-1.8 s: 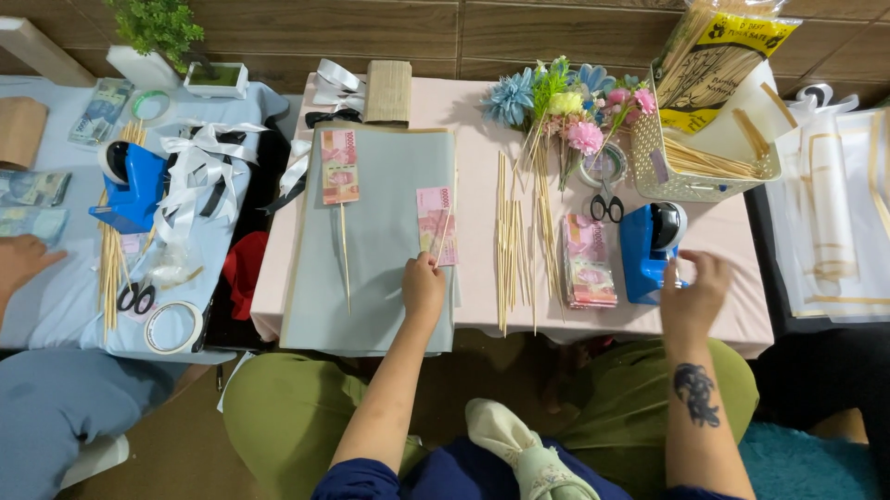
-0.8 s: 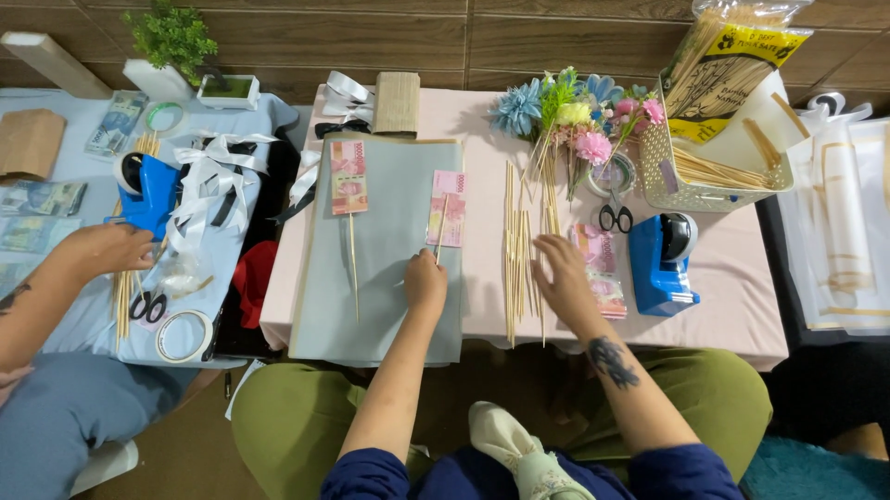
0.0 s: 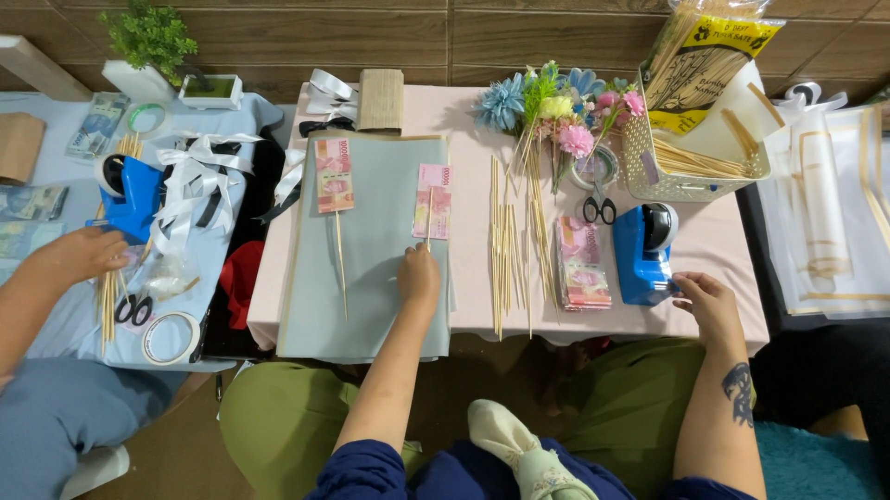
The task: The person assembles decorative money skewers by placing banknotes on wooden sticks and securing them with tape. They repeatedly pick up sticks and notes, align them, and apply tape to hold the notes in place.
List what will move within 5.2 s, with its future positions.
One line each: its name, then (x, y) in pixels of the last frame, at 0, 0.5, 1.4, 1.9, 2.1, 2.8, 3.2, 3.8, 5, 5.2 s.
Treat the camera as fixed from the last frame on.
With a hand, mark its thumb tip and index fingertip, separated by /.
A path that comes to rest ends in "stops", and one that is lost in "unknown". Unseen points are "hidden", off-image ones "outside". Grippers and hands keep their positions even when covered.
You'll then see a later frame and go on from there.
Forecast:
piece of clear tape: (667, 282) (665, 284) (673, 285) (673, 290) (668, 289) (568, 293) (470, 204) (445, 187) stops
left hand: (419, 260)/(424, 258) (425, 258)/(428, 257) (427, 252)/(427, 249) (428, 252)/(428, 249) (429, 252)/(429, 249) (423, 251)/(422, 232) (425, 252)/(426, 234) (423, 254)/(425, 239) (439, 252)/(439, 243) (430, 254)/(430, 245)
right hand: (677, 275)/(672, 277) (674, 276)/(670, 279) (675, 284)/(682, 294) (673, 291)/(673, 296) (670, 292)/(671, 296) (568, 295)/(568, 296) (482, 218)/(467, 201) (449, 192)/(444, 190) (454, 185)/(451, 187) (454, 185)/(451, 186)

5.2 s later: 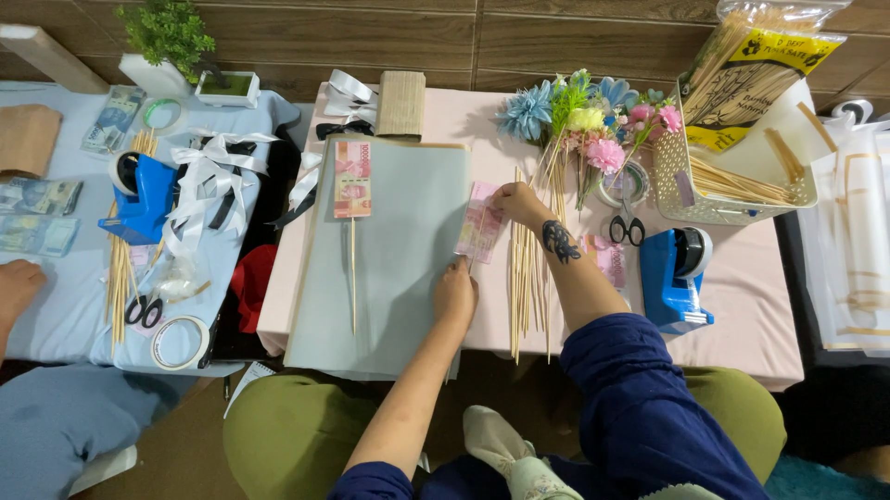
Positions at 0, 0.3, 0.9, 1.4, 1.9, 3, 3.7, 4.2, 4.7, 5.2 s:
wooden skewer: (463, 287) (483, 294) stops
piece of clear tape: hidden hidden hidden hidden hidden hidden (690, 308) (691, 322) (610, 312) (484, 249)
right hand: (492, 204)/(488, 204) (493, 204)/(489, 205) (495, 204)/(491, 205) (493, 207)/(489, 207) (492, 206)/(486, 208) (512, 207)/(502, 186) (695, 310)/(689, 308) (697, 323)/(695, 326) (608, 317)/(609, 315) (490, 254)/(490, 258)

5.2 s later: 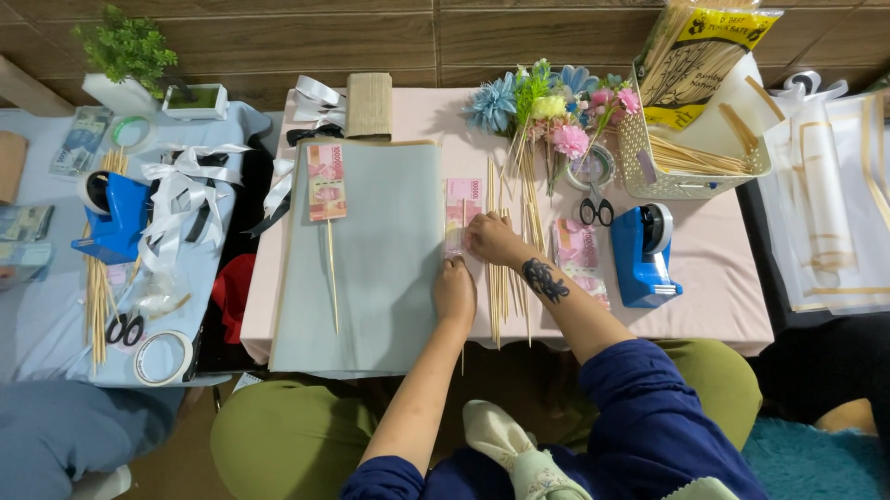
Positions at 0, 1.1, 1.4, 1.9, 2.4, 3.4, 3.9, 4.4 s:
pink banknote: (463, 215) (466, 217) (467, 213) (362, 160) (345, 174) (329, 181) stops
wooden skewer: (463, 283) (466, 284) (465, 281) (384, 241) (347, 248) (339, 251) stops
pink banknote: (578, 257) (578, 257) (578, 257) (578, 257) (578, 257) (583, 260) (525, 244) (463, 241)
left hand: (456, 273)/(459, 267) (459, 273)/(458, 263) (459, 282)/(454, 272) (383, 233)/(385, 233) (344, 238)/(342, 240) (336, 250)/(328, 250) (485, 242)/(473, 244) (460, 239)/(444, 222)
right hand: (470, 247)/(471, 250) (469, 252)/(463, 252) (470, 254)/(465, 252) (549, 291)/(533, 276) (547, 297)/(535, 287) (614, 279)/(626, 265) (523, 272)/(518, 267) (497, 284)/(508, 288)

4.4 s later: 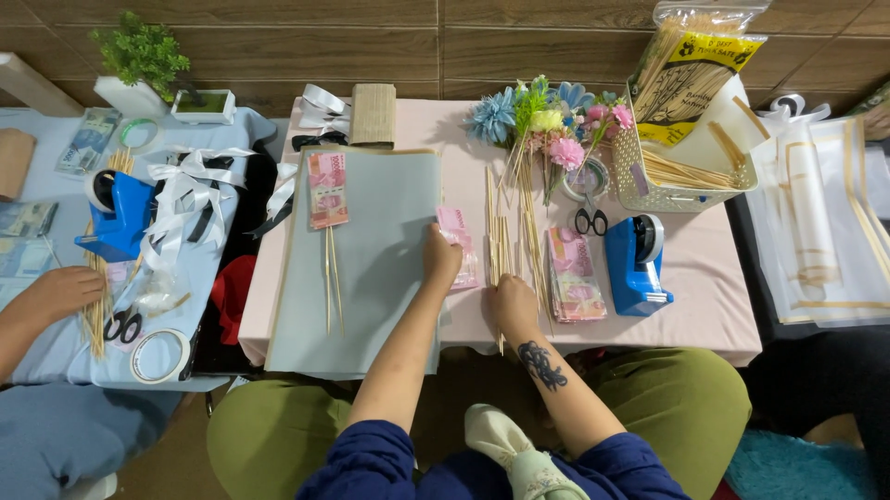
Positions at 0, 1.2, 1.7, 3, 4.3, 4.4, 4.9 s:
pink banknote: (458, 247) (459, 232) (463, 213) stops
wooden skewer: (498, 278) (447, 269) (460, 279) (464, 282) stops
piece of clear tape: hidden hidden hidden (650, 293) (582, 307) (563, 275) (475, 192)
left hand: (455, 246)/(440, 229) (449, 275)/(449, 270) (459, 281)/(457, 277) (462, 286)/(460, 281) stops
right hand: (491, 291)/(502, 296) (462, 285)/(460, 266) (501, 274)/(503, 252) (651, 285)/(651, 284) (588, 307)/(590, 306) (563, 278)/(566, 278) (480, 192)/(479, 191)

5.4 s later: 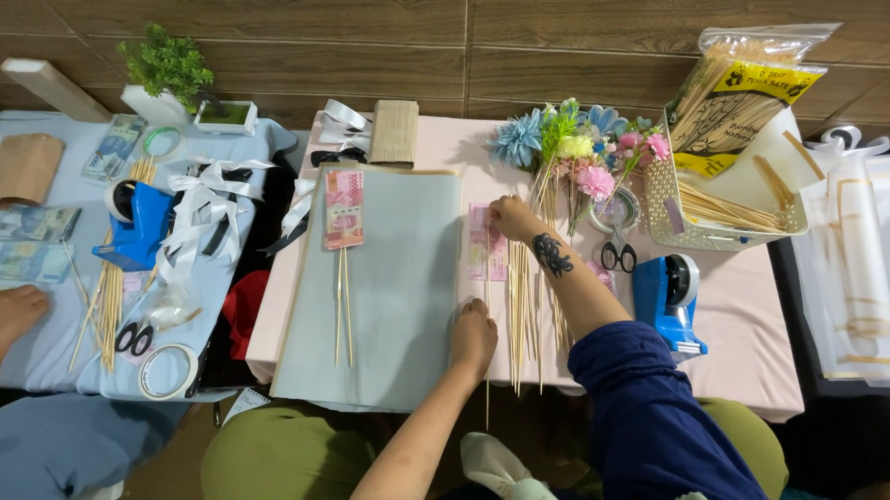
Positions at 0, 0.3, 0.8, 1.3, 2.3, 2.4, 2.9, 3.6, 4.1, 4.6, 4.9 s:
piece of clear tape: hidden hidden hidden hidden (693, 332) (692, 335) (695, 348) (694, 363) (696, 376) (588, 321) (499, 274)
right hand: (496, 222)/(494, 222) (493, 222)/(491, 224) (493, 224)/(490, 220) (493, 239)/(485, 230) (704, 332)/(698, 326) (703, 339)/(696, 333) (696, 348)/(695, 343) (698, 367)/(699, 368) (702, 370)/(698, 372) (587, 325)/(587, 322) (510, 277)/(509, 274)

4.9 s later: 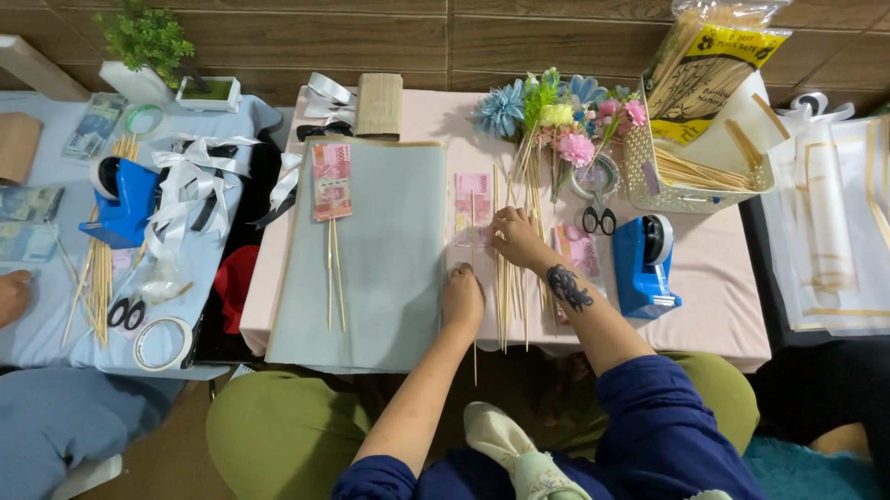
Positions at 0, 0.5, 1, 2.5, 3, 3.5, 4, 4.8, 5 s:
pink banknote: (473, 210) (473, 211) (473, 211) (470, 209) (479, 165) (431, 164) stops
wooden skewer: (474, 285) (474, 286) (474, 286) (473, 285) (450, 251) (419, 233) (419, 231) (426, 238) (426, 238)
pink banknote: (577, 254) (577, 254) (577, 254) (577, 254) (577, 254) (577, 254) (585, 272) (502, 276) (484, 267)
left hand: (467, 280)/(468, 279) (467, 282)/(469, 278) (469, 282)/(469, 278) (471, 282)/(465, 275) (450, 253)/(452, 254) (414, 235)/(413, 236) (427, 240)/(416, 234) (506, 259)/(493, 257) (489, 246)/(471, 249)
right hand: (494, 240)/(493, 238) (482, 243)/(484, 240) (480, 245)/(483, 239) (477, 257)/(470, 246) (543, 291)/(521, 283) (561, 290)/(562, 290) (597, 285)/(612, 267) (512, 280)/(507, 279) (502, 294)/(512, 296)

